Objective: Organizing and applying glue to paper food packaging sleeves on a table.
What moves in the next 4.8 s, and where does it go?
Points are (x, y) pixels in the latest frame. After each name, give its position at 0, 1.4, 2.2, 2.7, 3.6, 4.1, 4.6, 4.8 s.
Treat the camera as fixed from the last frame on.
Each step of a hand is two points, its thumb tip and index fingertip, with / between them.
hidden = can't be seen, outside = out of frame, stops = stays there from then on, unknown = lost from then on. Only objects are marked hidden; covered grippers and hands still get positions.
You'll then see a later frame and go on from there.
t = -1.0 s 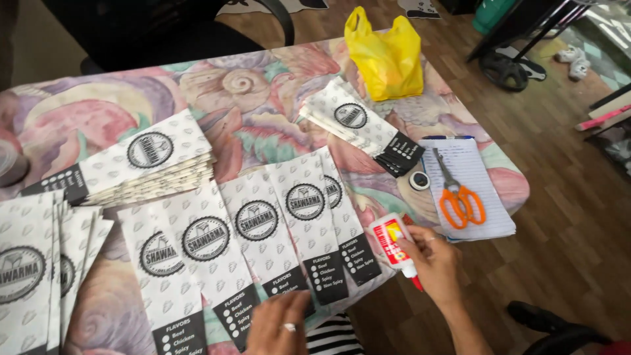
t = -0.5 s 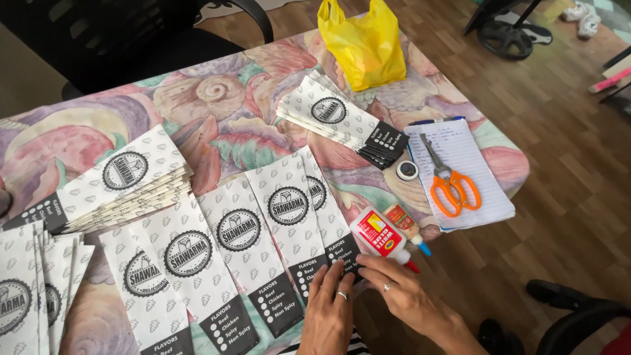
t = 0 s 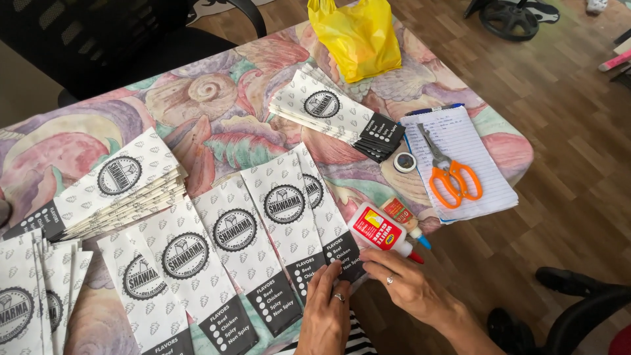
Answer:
left hand: (348, 289)/(345, 283) (348, 278)/(338, 273) (333, 293)/(339, 284) (314, 309)/(310, 307) (307, 300)/(311, 308) (308, 307)/(303, 297) (309, 302)/(305, 292) (305, 302)/(305, 294)
right hand: (374, 273)/(364, 266) (364, 258)/(360, 252) (370, 266)/(359, 257) (340, 296)/(334, 290) (334, 287)/(332, 287) (328, 284)/(325, 277) (338, 280)/(325, 276) (322, 286)/(324, 276)

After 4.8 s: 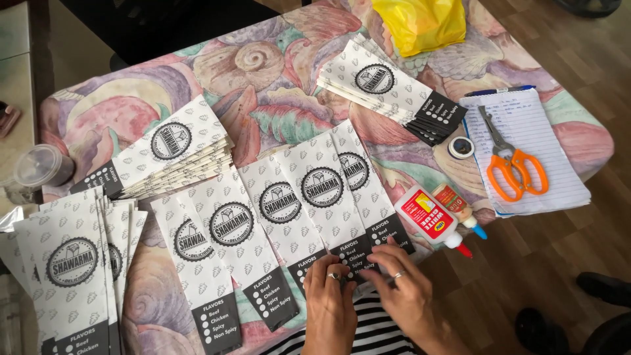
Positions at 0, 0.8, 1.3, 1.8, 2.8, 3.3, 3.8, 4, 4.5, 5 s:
left hand: (345, 283)/(346, 275) (313, 312)/(313, 311) (313, 306)/(312, 310) (308, 306)/(297, 305) (272, 334)/(267, 329) (264, 329)/(267, 335) (261, 327)/(255, 322) (272, 320)/(260, 314) outside/(223, 340) outside
right hand: (366, 269)/(369, 260) (339, 303)/(334, 291) (335, 294)/(336, 297) (329, 288)/(326, 284) (298, 322)/(287, 314) (287, 315)/(285, 318) (289, 308)/(284, 305) (290, 308)/(281, 302) (270, 324)/(257, 320) outside

